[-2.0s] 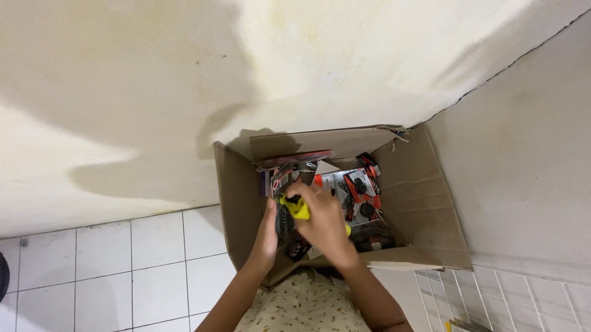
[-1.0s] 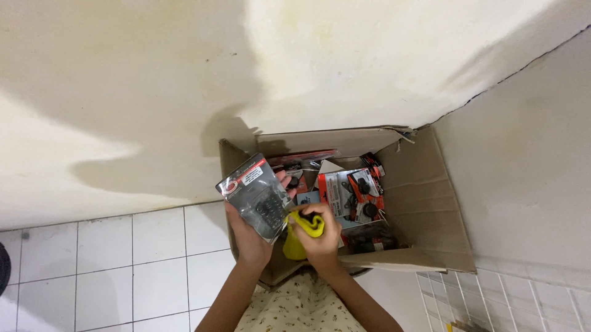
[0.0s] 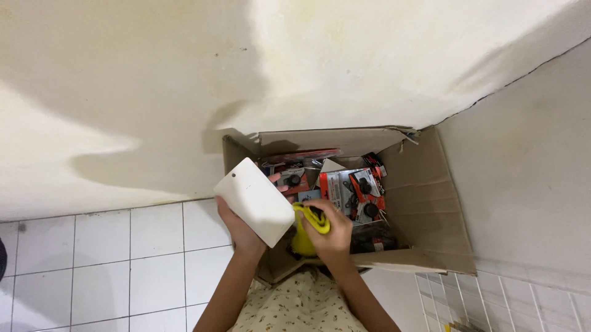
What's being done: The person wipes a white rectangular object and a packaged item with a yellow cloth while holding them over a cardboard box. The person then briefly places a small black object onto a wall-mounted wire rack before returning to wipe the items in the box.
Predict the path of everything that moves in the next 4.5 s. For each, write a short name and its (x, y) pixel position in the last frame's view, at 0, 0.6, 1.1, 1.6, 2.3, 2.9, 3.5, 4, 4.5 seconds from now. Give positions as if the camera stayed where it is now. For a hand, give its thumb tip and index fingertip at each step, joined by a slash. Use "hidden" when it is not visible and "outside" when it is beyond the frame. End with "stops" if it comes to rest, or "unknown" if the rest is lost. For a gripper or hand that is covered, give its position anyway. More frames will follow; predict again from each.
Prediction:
blister pack with white card back: (256, 201) (273, 208) (281, 220) (276, 224) (283, 223) (278, 213) (280, 209) (280, 199) (273, 208)
yellow cloth: (307, 228) (291, 232) (300, 225) (296, 225) (301, 227) (303, 227) (300, 214) (293, 214) (303, 222)
left hand: (218, 194)/(257, 168) (243, 203)/(280, 188) (260, 208)/(286, 203) (264, 209)/(288, 216) (266, 213)/(281, 224) (253, 208)/(287, 190) (263, 202)/(288, 195) (262, 204)/(291, 199) (241, 205)/(275, 187)
right hand: (298, 218)/(303, 206) (280, 217)/(282, 207) (289, 201)/(293, 191) (284, 197)/(288, 190) (300, 195)/(305, 192) (290, 213)/(297, 208) (292, 186)/(296, 183) (279, 201)/(283, 198) (291, 211)/(295, 209)

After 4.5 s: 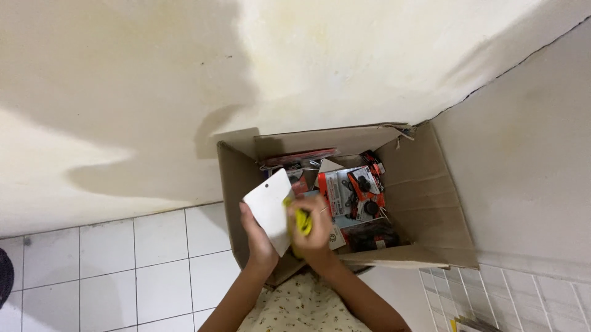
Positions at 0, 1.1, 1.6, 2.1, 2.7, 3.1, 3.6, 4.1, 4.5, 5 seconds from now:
blister pack with white card back: (271, 209) (268, 209) (267, 209) (282, 216) (260, 202) (274, 190) (272, 205) (277, 194) (254, 202) (250, 200)
yellow cloth: (301, 222) (329, 224) (298, 224) (305, 199) (305, 221) (318, 229) (306, 216) (290, 221) (287, 243) (293, 239)
left hand: (239, 207)/(273, 189) (232, 201)/(269, 180) (239, 211)/(267, 191) (265, 209)/(286, 197) (222, 198)/(263, 169) (255, 193)/(248, 169) (236, 195)/(278, 168) (262, 192)/(290, 182) (215, 196)/(251, 164) (207, 194)/(247, 162)
right hand: (288, 211)/(293, 209) (322, 203)/(329, 199) (285, 203)/(290, 201) (291, 190)/(295, 188) (293, 212)/(298, 205) (302, 219)/(308, 212) (297, 203)/(297, 192) (279, 216)/(276, 208) (276, 243)/(274, 230) (281, 233)/(285, 223)

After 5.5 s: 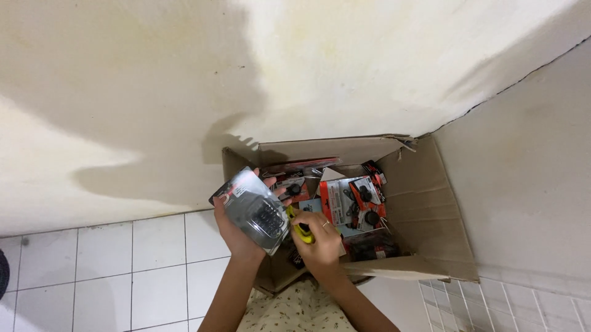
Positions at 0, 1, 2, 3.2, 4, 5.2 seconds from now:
blister pack with white card back: (253, 209) (275, 217) (263, 215) (268, 204) (277, 216) (259, 202)
yellow cloth: (301, 231) (300, 223) (296, 232) (289, 249) (299, 208) (286, 244)
left hand: (213, 197)/(256, 171) (257, 208)/(279, 200) (231, 200)/(272, 181) (230, 199)/(271, 173) (255, 199)/(287, 194) (242, 200)/(242, 167)
right hand: (293, 225)/(298, 220) (284, 195)/(286, 192) (293, 221)/(291, 215) (272, 249)/(278, 246) (285, 197)/(287, 193) (269, 236)/(274, 227)

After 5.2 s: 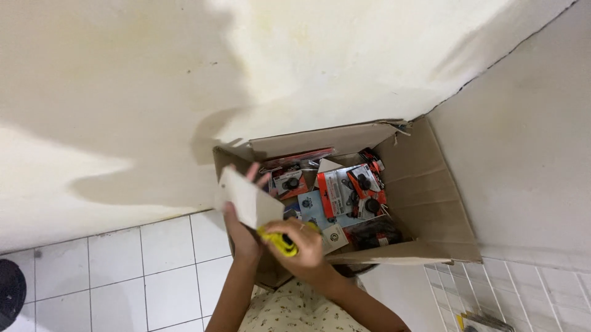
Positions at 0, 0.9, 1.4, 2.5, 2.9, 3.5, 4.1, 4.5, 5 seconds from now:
blister pack with white card back: (251, 202) (255, 197) (270, 201) (284, 197) (259, 215) (267, 204) (272, 215) (287, 192) (253, 196)
yellow cloth: (283, 242) (281, 232) (283, 222) (281, 230) (292, 235) (280, 246) (291, 225) (286, 223) (273, 234)
left hand: (232, 202)/(231, 168) (218, 203)/(256, 169) (241, 207)/(271, 193) (257, 207)/(290, 191) (229, 211)/(269, 186) (227, 207)/(265, 173) (251, 202)/(279, 186) (252, 212)/(286, 185) (218, 199)/(255, 168)
right hand: (265, 235)/(270, 225) (267, 216)/(263, 209) (270, 200)/(265, 195) (269, 206)/(273, 200) (282, 206)/(286, 203) (271, 226)/(274, 223) (275, 186)/(275, 184) (267, 200)/(272, 195) (265, 228)/(265, 218)

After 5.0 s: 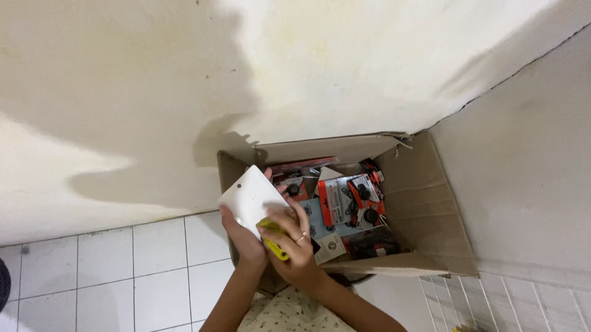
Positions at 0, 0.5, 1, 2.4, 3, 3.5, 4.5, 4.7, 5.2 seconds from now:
blister pack with white card back: (254, 201) (267, 206) (274, 214) (252, 203) (254, 204) (249, 199) (285, 204) (265, 221) (267, 215)
yellow cloth: (273, 240) (295, 251) (390, 264) (299, 237) (301, 216) (292, 246) (287, 223) (296, 231) (306, 246)
left hand: (220, 203)/(257, 173) (233, 198)/(268, 171) (254, 200)/(278, 190) (212, 191)/(245, 159) (211, 194)/(246, 162) (202, 193)/(237, 158) (256, 211)/(286, 201) (230, 208)/(272, 188) (228, 201)/(256, 194)
right hand: (265, 233)/(266, 223) (282, 241)/(279, 231) (424, 242)/(432, 221) (303, 188)/(290, 184) (286, 218)/(289, 206) (276, 248)/(279, 240) (269, 217)/(274, 207) (284, 217)/(287, 215) (291, 226)/(292, 217)

